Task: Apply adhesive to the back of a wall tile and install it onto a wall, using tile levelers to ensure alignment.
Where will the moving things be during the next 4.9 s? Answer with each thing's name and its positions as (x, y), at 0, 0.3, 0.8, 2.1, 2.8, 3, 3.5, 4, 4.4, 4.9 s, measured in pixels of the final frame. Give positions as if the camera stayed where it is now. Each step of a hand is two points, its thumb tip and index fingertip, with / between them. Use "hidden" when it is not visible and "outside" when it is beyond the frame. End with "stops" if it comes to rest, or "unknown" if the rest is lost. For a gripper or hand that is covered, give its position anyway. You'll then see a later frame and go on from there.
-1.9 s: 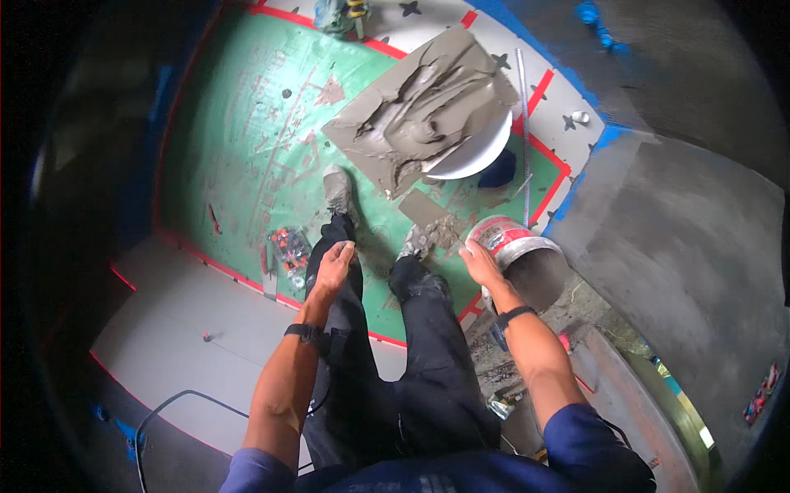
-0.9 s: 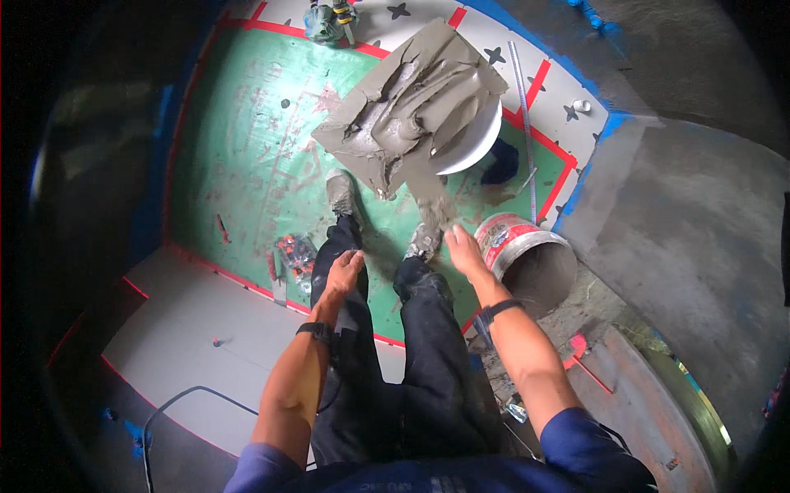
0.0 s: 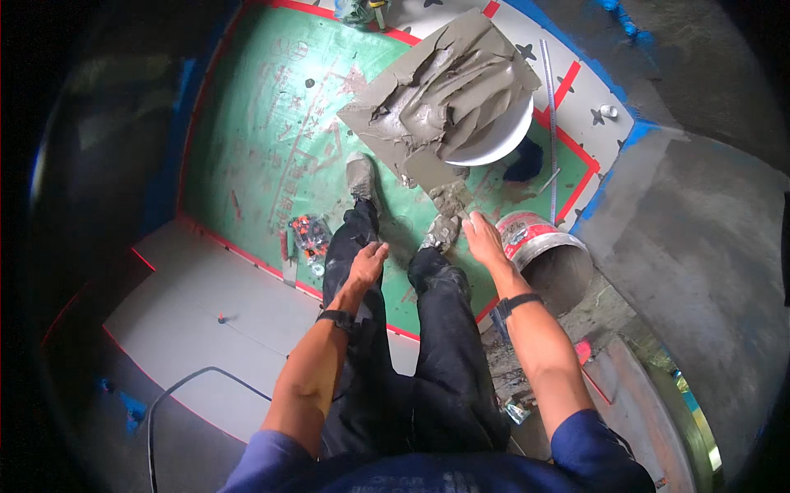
mortar trowel with red handle: (448, 194) (470, 212) (442, 190) (428, 191) (393, 187) (442, 132) (510, 74) (408, 164) (512, 91) (415, 186)
left hand: (385, 245)/(386, 249) (382, 243)/(383, 247) (330, 229)/(334, 236) (346, 239)/(349, 244) (312, 237)/(319, 242) (308, 230)/(315, 237) (312, 233)/(315, 241) (318, 229)/(321, 240) (313, 225)/(317, 232) (323, 232)/(326, 238)
right hand: (465, 225)/(473, 225) (489, 242)/(495, 245) (457, 223)/(469, 224) (451, 226)/(463, 221) (416, 212)/(429, 205) (461, 151)/(478, 151) (522, 95)/(528, 108) (430, 191)/(435, 204) (530, 124)/(543, 124) (430, 219)/(428, 232)

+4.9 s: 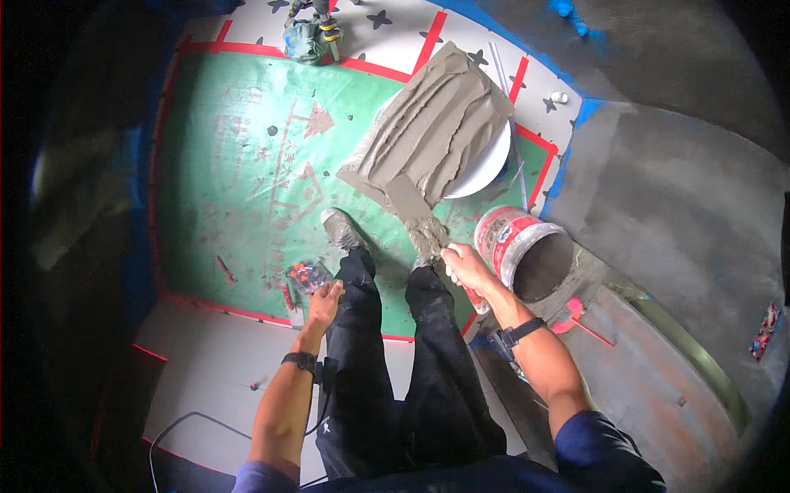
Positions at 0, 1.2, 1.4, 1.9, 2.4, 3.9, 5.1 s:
mortar trowel with red handle: (422, 226) (441, 232) (486, 187) (529, 125) (523, 127) (395, 217) hidden
left hand: (339, 283)/(340, 285) (334, 278)/(333, 279) (326, 277)/(323, 275) (409, 264)/(405, 266) (439, 263)/(433, 269) (330, 308)/(332, 306) (303, 169)/(304, 170)
right hand: (444, 253)/(444, 262) (461, 255)/(470, 255) (508, 213)/(516, 214) (556, 143)/(561, 143) (547, 146)/(546, 153) (417, 220)/(423, 210) (487, 291)/(492, 283)

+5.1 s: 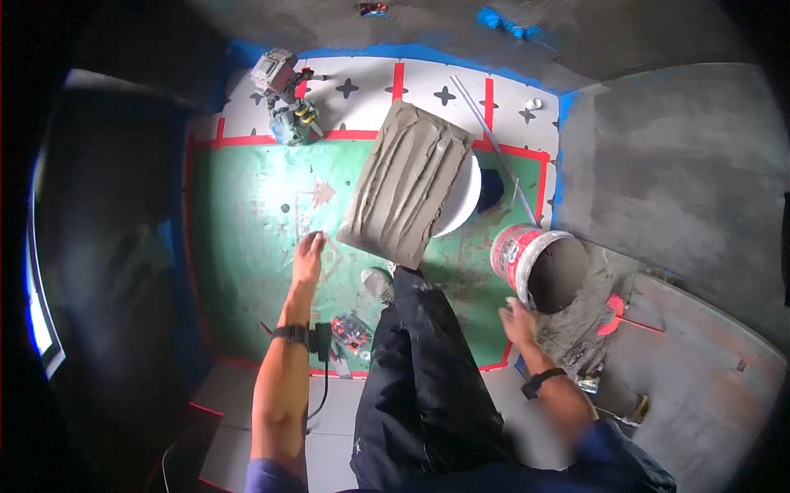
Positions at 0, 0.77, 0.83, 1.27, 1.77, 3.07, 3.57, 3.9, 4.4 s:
grey rectangular wall tile: (407, 185) (407, 187) (405, 191) (343, 209) (242, 211) (176, 235) (255, 194) (243, 210) (224, 223)
left hand: (318, 239)/(321, 239) (379, 101)/(381, 111) (369, 106)/(373, 115) (241, 176)/(245, 161) (188, 266)/(185, 254) (170, 350)/(159, 297) unknown
right hand: (507, 311)/(512, 302) (441, 253)/(435, 267) (445, 257)/(439, 268) (458, 238)/(459, 239) (349, 95)/(368, 105) (180, 56)/(209, 72) (146, 137)/(177, 112) (127, 186)/(157, 149) (115, 227)/(138, 180)

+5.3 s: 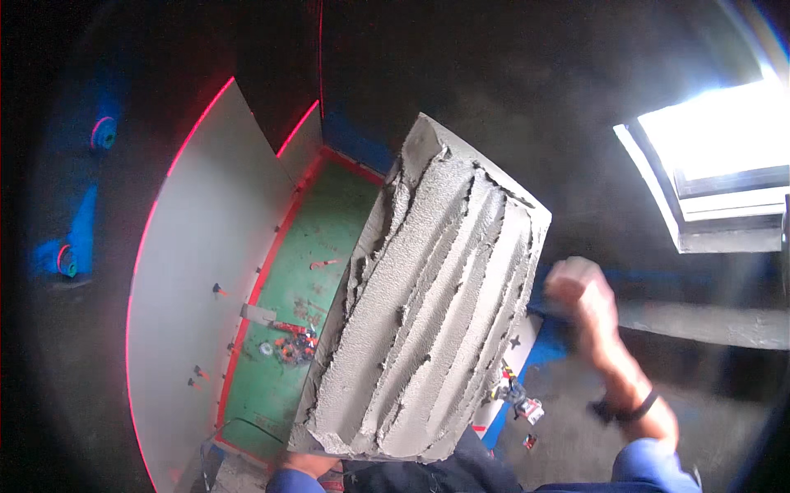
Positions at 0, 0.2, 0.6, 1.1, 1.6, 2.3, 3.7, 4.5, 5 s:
grey rectangular wall tile: (416, 292) (413, 280) (408, 258) (405, 285) (429, 291) (453, 237) (340, 83) (335, 86) (327, 97)
right hand: (581, 288)/(557, 278) (500, 423)/(464, 418) (484, 421)/(469, 396) (538, 381)/(516, 370) (577, 289)/(546, 286) (534, 216)/(567, 174) (399, 31)/(418, 13) (371, 19)/outside (336, 62)/(385, 10)

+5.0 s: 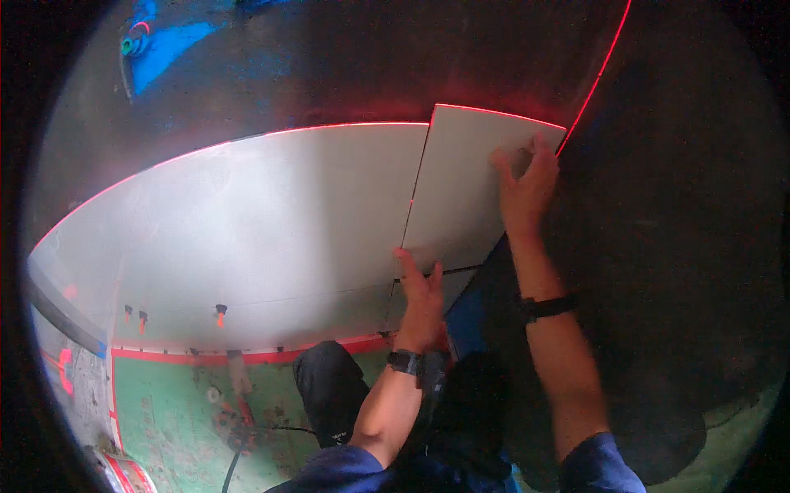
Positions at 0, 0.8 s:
left hand: (407, 251)/(415, 242) (405, 256)/(421, 269)
right hand: (495, 156)/(544, 127) (447, 196)/(479, 158)

